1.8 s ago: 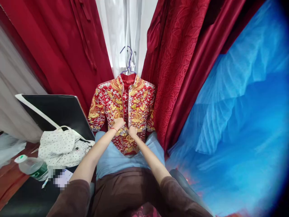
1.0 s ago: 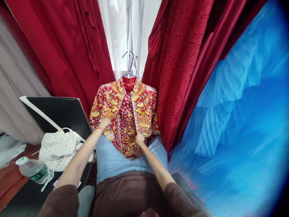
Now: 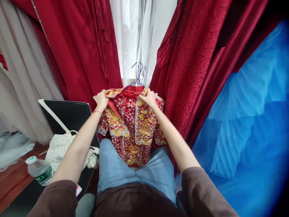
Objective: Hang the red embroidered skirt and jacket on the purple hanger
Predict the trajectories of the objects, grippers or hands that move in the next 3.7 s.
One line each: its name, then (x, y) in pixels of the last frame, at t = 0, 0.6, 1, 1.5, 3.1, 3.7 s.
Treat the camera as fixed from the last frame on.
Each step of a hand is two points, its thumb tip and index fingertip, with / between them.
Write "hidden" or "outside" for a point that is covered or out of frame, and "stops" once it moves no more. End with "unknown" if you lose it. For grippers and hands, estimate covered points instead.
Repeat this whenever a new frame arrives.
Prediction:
red embroidered jacket: (135, 115) (146, 117) (149, 119) (152, 121) (195, 127) (146, 128)
left hand: (107, 96)/(106, 92) (104, 84)/(101, 84) (123, 87)/(122, 93) (127, 88)/(127, 91) (152, 98)/(148, 96) (157, 88)/(153, 84)
right hand: (139, 95)/(145, 92) (143, 95)/(145, 93) (143, 95)/(145, 94) (143, 96)/(148, 96) (215, 84)/(213, 88) (153, 74)/(154, 78)

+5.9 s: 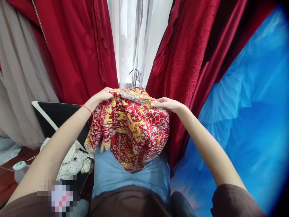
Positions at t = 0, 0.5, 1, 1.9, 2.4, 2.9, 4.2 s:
red embroidered jacket: (131, 122) (131, 130) (116, 117) (102, 101) (89, 90) (29, 101) (67, 117)
right hand: (150, 106)/(150, 107) (141, 89)/(137, 82) (128, 101)/(124, 102) (110, 101)/(116, 92) (99, 98)/(104, 88) (81, 101)/(75, 95) (99, 103)/(98, 99)

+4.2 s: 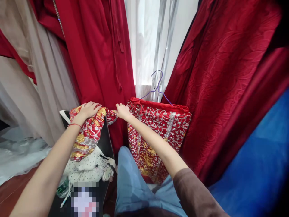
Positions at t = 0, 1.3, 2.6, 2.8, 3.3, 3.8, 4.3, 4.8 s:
red embroidered skirt: (154, 137) (156, 143) (155, 143) (155, 142) (157, 144) (157, 143) (155, 142) (156, 144)
left hand: (100, 107)/(99, 106) (141, 105)/(139, 108) (141, 109)/(141, 109) (141, 109)/(141, 109) (141, 109)/(140, 108) (140, 107)/(141, 109) (138, 115)/(140, 107) (142, 113)/(140, 109)
right hand: (118, 110)/(117, 106) (151, 111)/(150, 111) (170, 118)/(170, 116) (174, 125)/(174, 122) (148, 116)/(146, 110) (143, 116)/(142, 113) (165, 124)/(168, 127) (147, 116)/(147, 117)

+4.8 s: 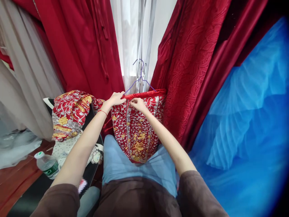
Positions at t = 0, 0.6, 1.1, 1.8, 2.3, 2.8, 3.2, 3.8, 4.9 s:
left hand: (126, 100)/(125, 97) (129, 97)/(125, 97) (128, 94)/(125, 98) (127, 94)/(125, 97) (126, 97)/(125, 96) (123, 99)/(125, 95) (119, 96)/(121, 93) (112, 95)/(112, 92) (117, 100)/(116, 101)
right hand: (131, 103)/(130, 104) (126, 100)/(127, 103) (126, 100)/(125, 104) (126, 117)/(125, 118) (134, 112)/(134, 114) (159, 97)/(158, 95) (163, 99)/(164, 98) (163, 100)/(163, 99) (167, 102)/(166, 103)

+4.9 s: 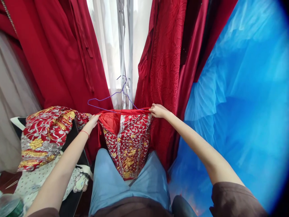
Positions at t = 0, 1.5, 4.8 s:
red embroidered skirt: (127, 142) (127, 149) (92, 107)
left hand: (104, 113)/(103, 115) (129, 129)/(125, 126) (58, 74)/(59, 69)
right hand: (151, 112)/(151, 113) (132, 119)/(132, 113) (98, 100)/(96, 99)

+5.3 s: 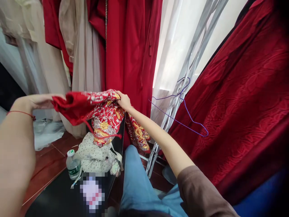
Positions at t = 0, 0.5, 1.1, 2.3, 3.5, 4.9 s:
red embroidered skirt: (111, 108) (118, 113) (114, 115) (131, 109) (163, 147) (172, 150)
right hand: (119, 99)/(115, 91) (116, 107)/(113, 103) (119, 112)/(116, 108) (140, 91)/(141, 91) (175, 128)/(168, 119) (197, 128)/(191, 125)

